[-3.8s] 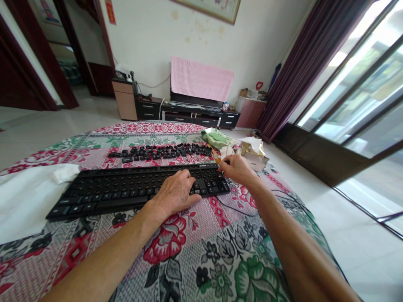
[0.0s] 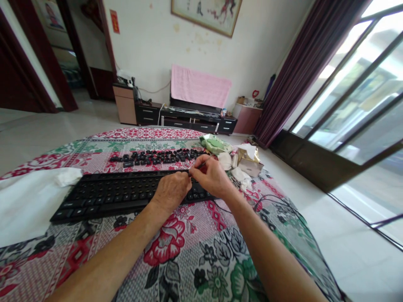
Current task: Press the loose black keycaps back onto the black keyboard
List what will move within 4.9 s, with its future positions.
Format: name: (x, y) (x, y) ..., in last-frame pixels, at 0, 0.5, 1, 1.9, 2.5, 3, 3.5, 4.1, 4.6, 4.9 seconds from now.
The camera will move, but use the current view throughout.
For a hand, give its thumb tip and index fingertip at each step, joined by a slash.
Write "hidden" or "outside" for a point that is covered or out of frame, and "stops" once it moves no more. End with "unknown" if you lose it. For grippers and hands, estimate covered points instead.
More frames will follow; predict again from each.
small metal prying tool: (190, 174) (231, 183) hidden hidden hidden hidden hidden hidden hidden hidden
black keycap: (189, 174) (185, 175) (204, 172) (211, 175) (214, 185) stops
left hand: (189, 179)/(184, 182) (187, 179)/(191, 168) (194, 181)/(195, 175) (193, 181)/(197, 171) (192, 182)/(194, 181) (192, 184)/(194, 183) stops
right hand: (193, 169)/(195, 167) (236, 182)/(234, 178) (207, 173)/(206, 176) (213, 175)/(213, 179) (218, 186)/(218, 188) stops

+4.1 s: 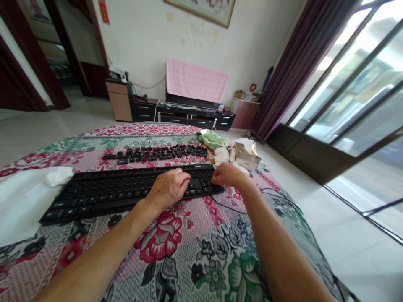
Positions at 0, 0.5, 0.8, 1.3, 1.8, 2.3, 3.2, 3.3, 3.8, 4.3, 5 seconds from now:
black keycap: hidden hidden hidden hidden hidden hidden hidden hidden hidden (204, 157) (219, 166)
left hand: (188, 181)/(190, 180) (189, 182)/(190, 182) (189, 182)/(191, 181) (189, 182)/(190, 182) (176, 175)/(178, 170) (158, 184)/(160, 179) (165, 180)/(167, 174) (170, 179)/(171, 174) stops
right hand: (215, 181)/(215, 183) (215, 180)/(215, 184) (216, 180)/(215, 184) (217, 182)/(215, 185) (220, 167)/(218, 173) (218, 168)/(215, 173) (216, 159)/(213, 161) (212, 157)/(210, 158) (205, 158)/(206, 159) (206, 156)/(208, 159) (220, 169)/(219, 168)

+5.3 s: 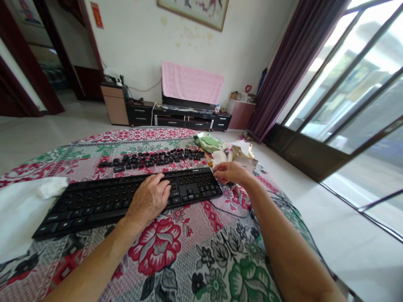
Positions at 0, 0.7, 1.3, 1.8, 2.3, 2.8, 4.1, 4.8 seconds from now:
black keycap: (214, 173) (212, 177) (212, 178) (216, 175) (214, 176) (209, 180) stops
right hand: (216, 176)/(213, 173) (214, 179)/(215, 180) (215, 181)/(213, 180) (219, 179)/(214, 179) (218, 180)/(213, 179) (214, 184)/(208, 182) stops

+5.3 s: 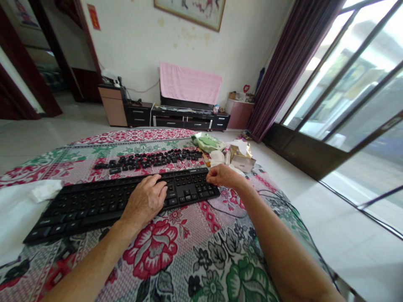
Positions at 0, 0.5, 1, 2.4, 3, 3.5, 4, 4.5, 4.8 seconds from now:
black keycap: hidden hidden hidden hidden hidden hidden (196, 157) (201, 159) (203, 174)
right hand: (210, 181)/(209, 183) (209, 183)/(208, 183) (210, 183)/(209, 183) (211, 184)/(206, 182) (209, 183)/(205, 183) (204, 164)/(203, 165) (197, 159)/(195, 158) (203, 160)/(199, 160) (205, 176)/(203, 177)

